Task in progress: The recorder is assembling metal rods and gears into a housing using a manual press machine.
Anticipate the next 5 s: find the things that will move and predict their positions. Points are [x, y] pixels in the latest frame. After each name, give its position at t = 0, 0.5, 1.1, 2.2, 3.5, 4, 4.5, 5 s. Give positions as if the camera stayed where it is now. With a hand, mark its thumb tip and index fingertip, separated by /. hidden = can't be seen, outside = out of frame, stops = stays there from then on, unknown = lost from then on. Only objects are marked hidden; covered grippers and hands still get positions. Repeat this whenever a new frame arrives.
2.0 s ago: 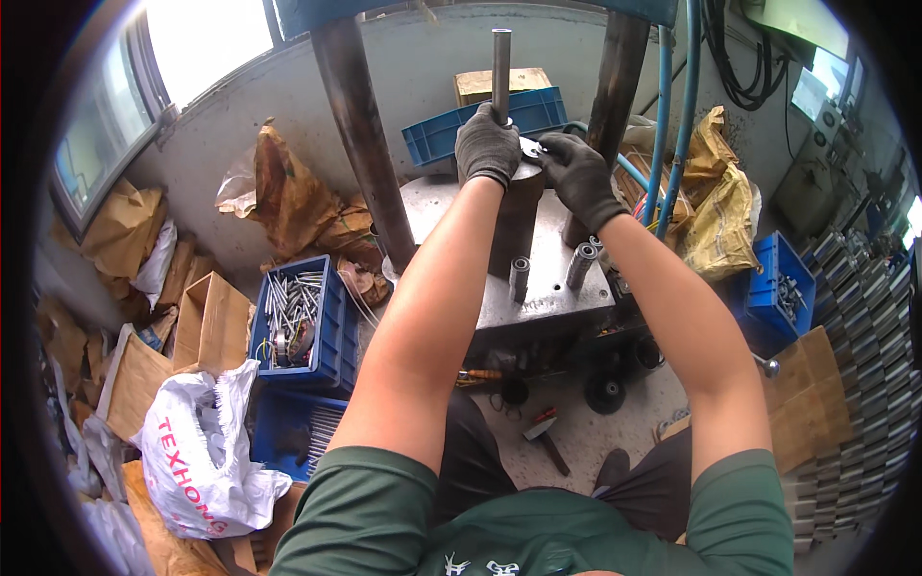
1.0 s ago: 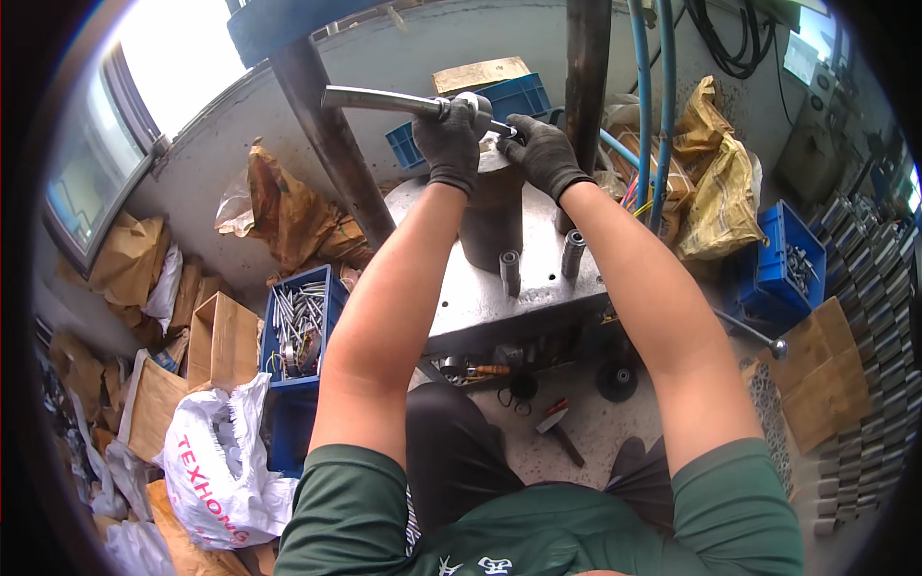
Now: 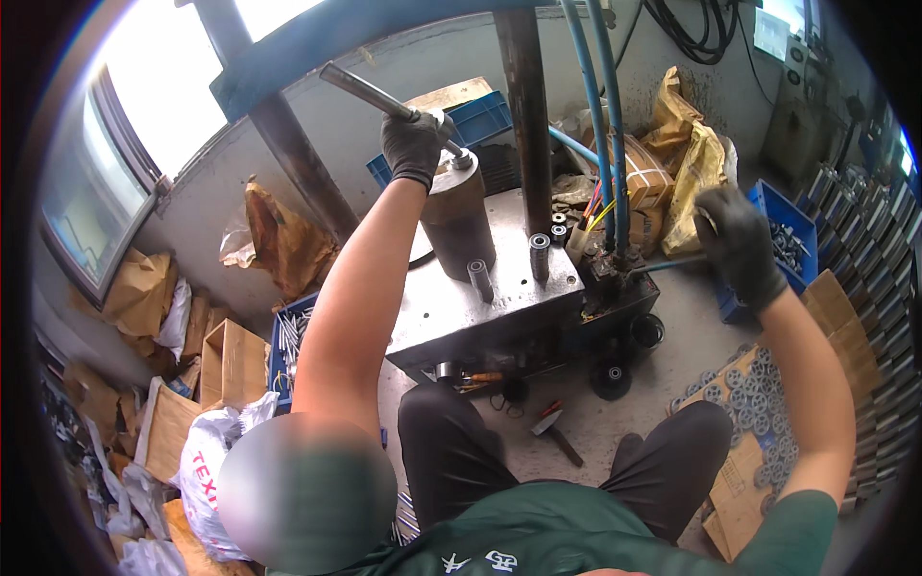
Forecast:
steel sleeve tube: [366, 92] [370, 80] [427, 46] [450, 60] [444, 60] [435, 50] [441, 52] [440, 58]
steel shaft with fitted gear: [435, 130] [436, 126] [456, 115] [463, 117] stops
blue press lever with chrome ball knob: [677, 262] [687, 232] [684, 232] [635, 286] [637, 284] [649, 303] [663, 317] [659, 307]
left hand: [430, 113]/[423, 117] [428, 107]/[422, 109] [470, 107]/[451, 99] [466, 90]/[457, 88] [468, 93]/[454, 89] stops
right hand: [704, 213]/[706, 202] [660, 134]/[675, 112] [671, 153]/[685, 143] [705, 328]/[696, 301] [708, 327]/[701, 307] [710, 352]/[697, 339] [701, 386]/[704, 379] [707, 371]/[702, 367]

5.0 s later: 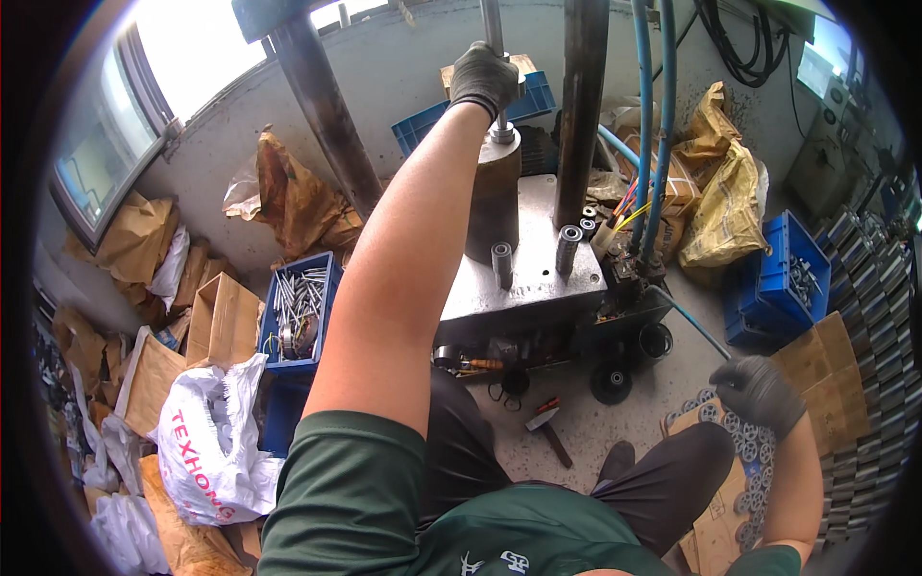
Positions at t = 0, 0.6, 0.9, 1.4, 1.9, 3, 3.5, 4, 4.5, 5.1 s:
steel sleeve tube: [491, 24] [499, 24] [498, 23] [495, 24] [496, 27] [497, 34] [488, 28] [460, 179] [538, 266] [535, 268]
steel shaft with fitted gear: [501, 95] [507, 93] [507, 92] [505, 93] [504, 94] [505, 97] [527, 129] [561, 187] [570, 331] [551, 349]
blue press lever with chrome ball knob: [697, 325] [717, 280] [697, 341] [697, 331] [696, 321] [695, 321] [705, 245] [716, 259] [715, 315] [715, 315]
left hand: [508, 65]/[496, 62] [515, 67]/[502, 62] [516, 66]/[504, 62] [513, 68]/[500, 61] [512, 65]/[500, 61] [512, 69]/[497, 62] [516, 72]/[495, 62] [583, 182]/[575, 166] [562, 294]/[578, 305] [547, 310]/[568, 328]
right hand: [721, 395]/[716, 389] [760, 232]/[763, 200] [715, 412]/[708, 396] [721, 392]/[715, 377] [725, 375]/[720, 360] [726, 372]/[719, 359] [734, 139]/[737, 137] [741, 167]/[751, 174] [737, 347]/[754, 325] [605, 379]/[603, 370]

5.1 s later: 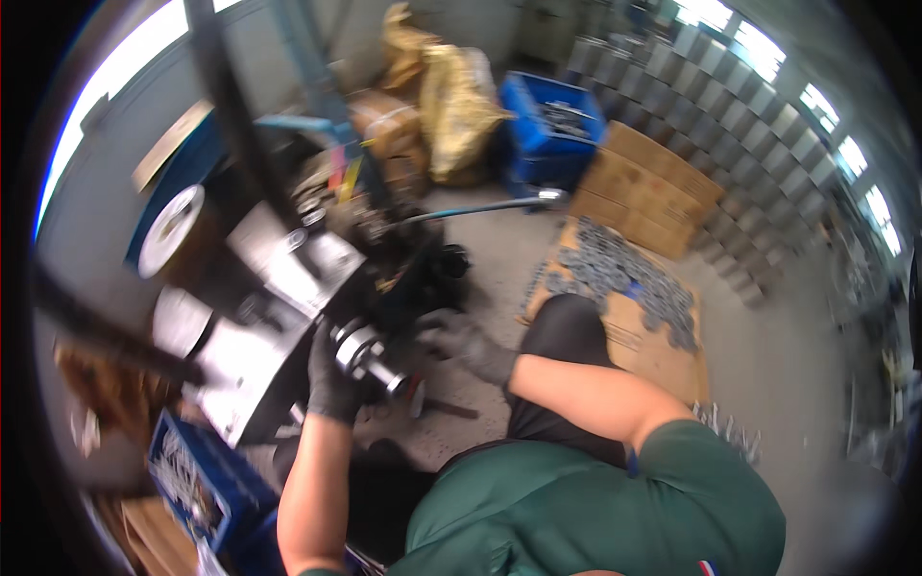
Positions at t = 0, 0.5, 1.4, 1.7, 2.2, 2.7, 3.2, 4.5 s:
steel shaft with fitted gear: [357, 348] [422, 377] [733, 387] [745, 456] [734, 462] hidden hidden hidden
left hand: [327, 319]/[357, 319] [412, 358]/[411, 335] [437, 340]/[438, 329] [445, 354]/[447, 341] [450, 348]/[454, 332] [414, 347]/[409, 326] [309, 341]/[296, 316] [207, 258]/[190, 197]
right hand: [423, 335]/[418, 327] [420, 333]/[396, 345] [733, 379]/[727, 382] [749, 444]/[745, 451] [739, 454]/[741, 460] [627, 293]/[624, 283] [435, 327]/[427, 322] [440, 326]/[434, 324]

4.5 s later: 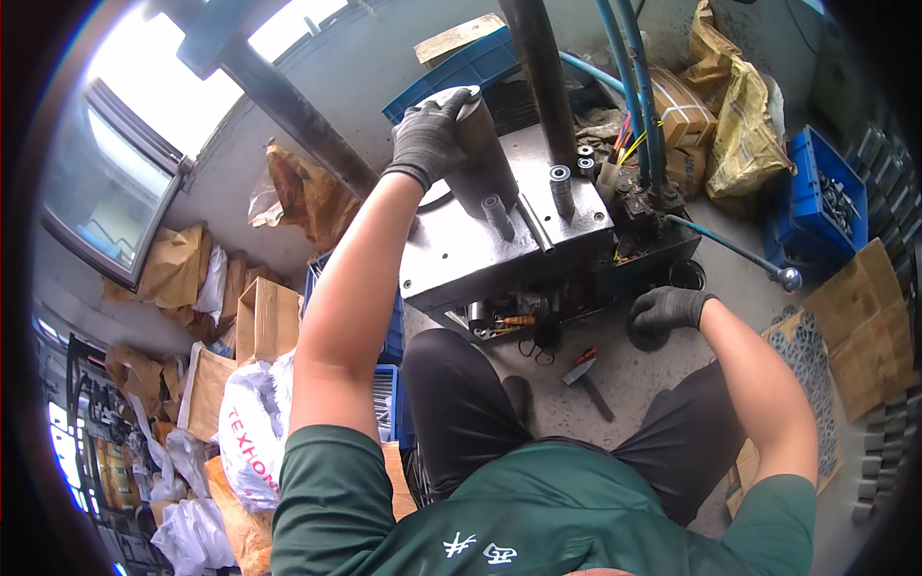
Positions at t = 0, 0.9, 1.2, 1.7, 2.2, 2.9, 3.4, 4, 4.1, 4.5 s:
steel rod: hidden hidden hidden hidden hidden hidden [352, 281] [520, 245] [527, 241] [549, 242]
left hand: [466, 149]/[468, 94] [422, 327]/[403, 302] [496, 500]/[495, 489] [527, 501]/[528, 499] [510, 495]/[507, 496] [466, 460]/[460, 459] [359, 279]/[369, 266] [533, 266]/[542, 264] [530, 263]/[541, 261] [542, 264]/[557, 268]
right hand: [638, 325]/[634, 320] [682, 292]/[676, 284] [707, 341]/[704, 335] [727, 323]/[725, 319] [725, 322]/[725, 320] [712, 324]/[712, 316] [583, 207]/[588, 176] [547, 189]/[550, 179] [547, 187]/[550, 179] [572, 189]/[569, 189]

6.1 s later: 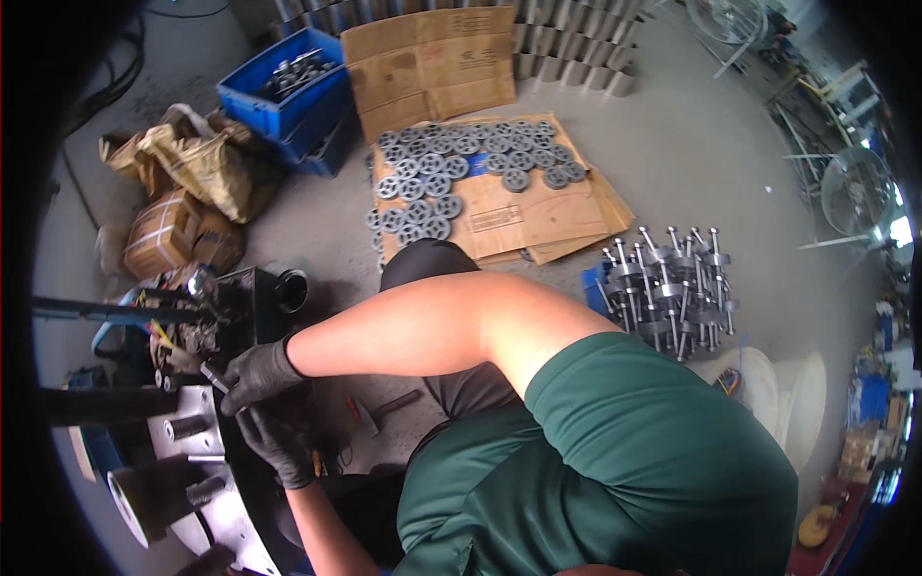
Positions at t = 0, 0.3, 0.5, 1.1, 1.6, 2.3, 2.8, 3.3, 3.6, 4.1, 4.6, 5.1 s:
steel rod: [230, 393] [248, 389] [302, 275] [471, 193] [459, 208] [444, 213] [441, 217] [453, 206] [448, 219] [444, 210] [429, 197] [445, 200]
left hand: [270, 410]/[245, 396] [280, 409]/[259, 397] [299, 426]/[291, 416] [336, 483]/[327, 476] [341, 485]/[331, 478] [343, 488]/[333, 480] [340, 482]/[328, 474] [345, 484]/[334, 476] [349, 484]/[337, 476] [346, 483]/[335, 475] [345, 476]/[334, 469] [347, 474]/[336, 469]
right hand: [229, 410]/[236, 394] [240, 411]/[253, 397] [315, 292]/[324, 278] [468, 171]/[470, 184] [456, 182]/[458, 200] [422, 218]/[432, 218] [428, 214]/[436, 219] [421, 230]/[433, 215] [429, 225]/[454, 212] [434, 218]/[457, 212] [430, 216]/[444, 204] [451, 216]/[459, 200]

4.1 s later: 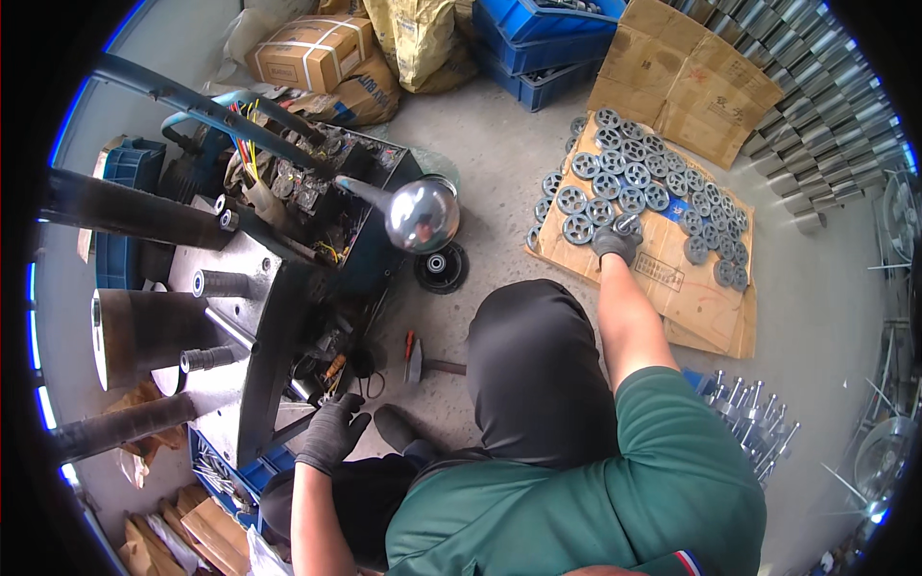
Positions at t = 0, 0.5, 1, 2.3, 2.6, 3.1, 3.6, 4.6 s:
steel sleeve tube: [230, 327] [230, 327] [230, 327] [230, 327] [230, 327] [230, 327] [236, 325] [199, 385]
steel rod: [625, 223] [622, 202] [635, 217] hidden [540, 149] [331, 342] [333, 334] [257, 399]
gray spoked metal gear: hidden [613, 235] [623, 228] hidden [584, 199] [408, 383] [401, 365] [281, 396]
small ball bearing: hidden hidden hidden hidden [548, 156] [332, 343] [323, 330] [245, 401]
left hand: [368, 418]/[361, 401] [372, 412]/[364, 397] [374, 409]/[365, 395] [402, 385]/[396, 364] [409, 366]/[395, 346] [375, 357]/[385, 346] [366, 341]/[382, 334] [263, 391]/[258, 375]
right hand: [613, 223]/[634, 233] [612, 220]/[629, 218] [631, 237]/[645, 226] [637, 297]/[631, 287] [551, 185]/[549, 176] [442, 312]/[429, 306] [434, 308]/[436, 287] [445, 291]/[444, 277]

